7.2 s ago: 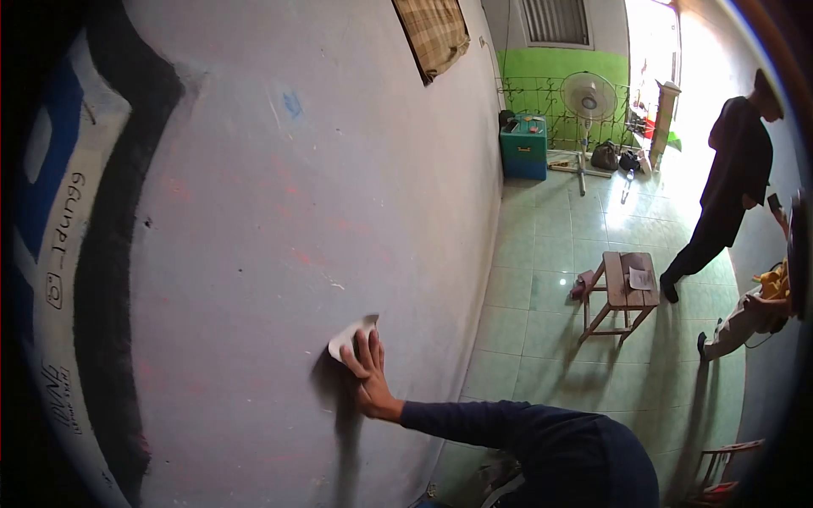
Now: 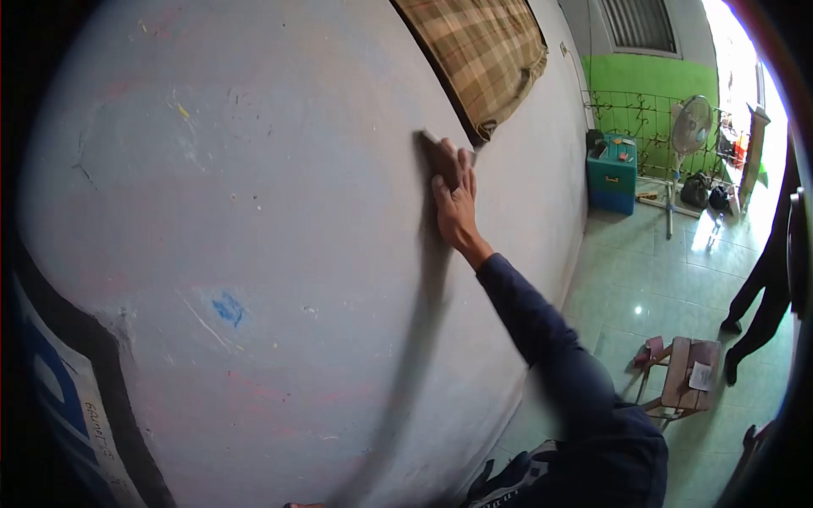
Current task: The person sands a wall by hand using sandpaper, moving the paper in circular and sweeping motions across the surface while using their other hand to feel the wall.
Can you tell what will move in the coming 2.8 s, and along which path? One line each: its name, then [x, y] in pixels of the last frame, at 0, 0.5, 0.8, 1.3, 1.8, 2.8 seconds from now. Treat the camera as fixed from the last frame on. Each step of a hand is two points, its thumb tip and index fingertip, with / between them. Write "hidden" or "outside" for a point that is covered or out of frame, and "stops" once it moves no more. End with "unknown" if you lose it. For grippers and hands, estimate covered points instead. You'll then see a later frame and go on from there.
sheet of sandpaper: hidden [309, 369] [288, 248] [236, 446] [247, 393] [269, 469]

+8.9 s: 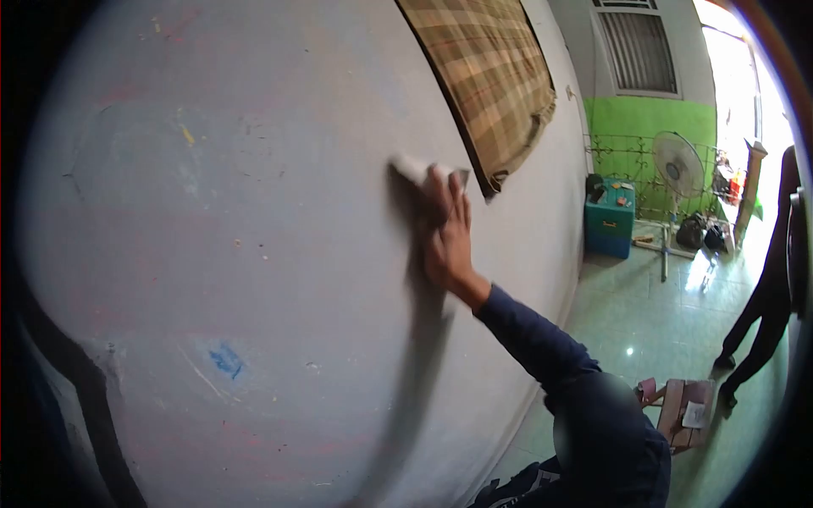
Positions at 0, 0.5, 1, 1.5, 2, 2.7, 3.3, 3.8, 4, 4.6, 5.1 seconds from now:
sheet of sandpaper: hidden [366, 250] [405, 187] [373, 390] [259, 147] [121, 191] [95, 272] [86, 160] [118, 122] [80, 148] [97, 278]

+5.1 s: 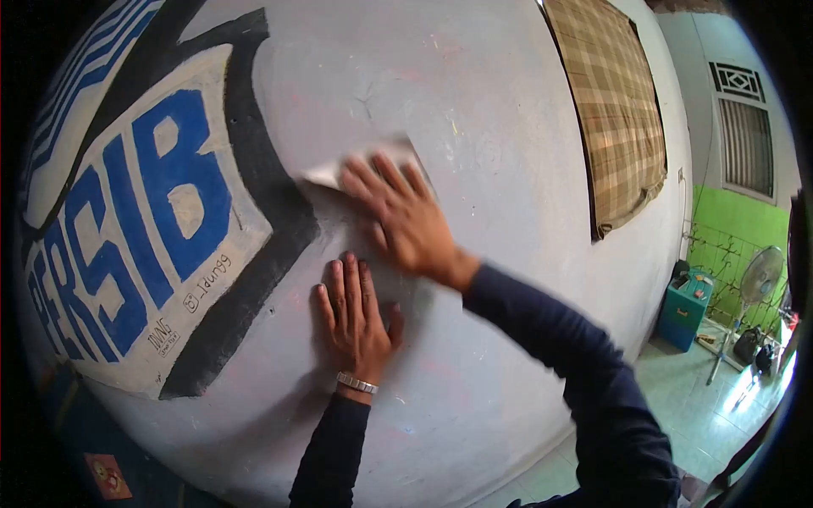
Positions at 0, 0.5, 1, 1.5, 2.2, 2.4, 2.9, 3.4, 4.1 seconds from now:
sheet of sandpaper: [368, 171] [378, 72] [389, 105] [427, 70] [367, 111] [454, 92] [387, 140] [481, 84] [396, 94]
left hand: [395, 298]/[359, 260] [411, 281]/[365, 249] [416, 282]/[365, 251] [414, 294]/[371, 257] [413, 297]/[377, 257] [417, 300]/[380, 260] [419, 295]/[379, 258] [433, 283]/[385, 249] [452, 271]/[394, 238]
right hand: [374, 222]/[350, 171] [360, 108]/[354, 61] [374, 140]/[350, 109] [401, 96]/[393, 58] [377, 137]/[349, 100] [429, 96]/[441, 55] [400, 159]/[362, 133] [447, 101]/[458, 57] [383, 133]/[371, 90]

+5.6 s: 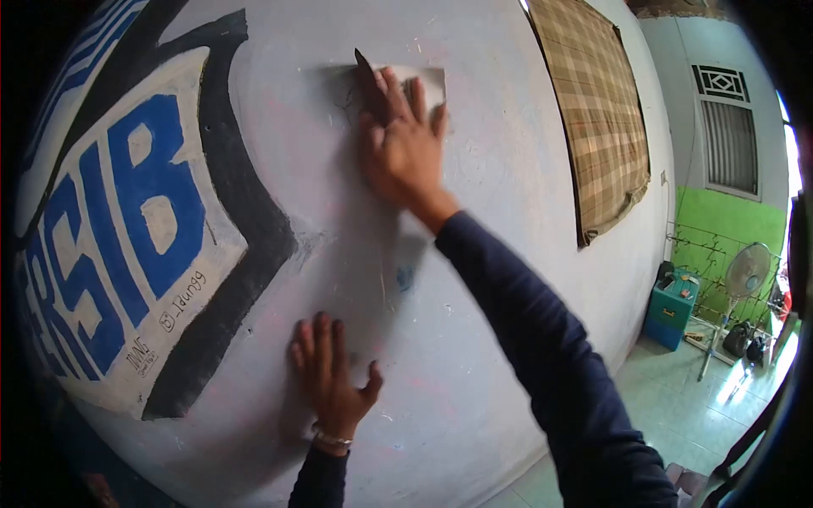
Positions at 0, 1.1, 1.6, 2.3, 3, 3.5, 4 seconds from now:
sheet of sandpaper: [401, 95] [529, 114] [510, 140] [507, 229] [495, 237] [531, 113] [498, 49]
left hand: [375, 359]/[337, 320] [383, 410]/[325, 400] [391, 397]/[330, 395] [393, 397]/[338, 393] [398, 396]/[343, 392] unknown
right hand: [372, 121]/[376, 72] [510, 141]/[508, 126] [497, 166]/[496, 127] [518, 250]/[495, 222] [506, 260]/[482, 241] [526, 131]/[523, 109] [473, 68]/[477, 46]

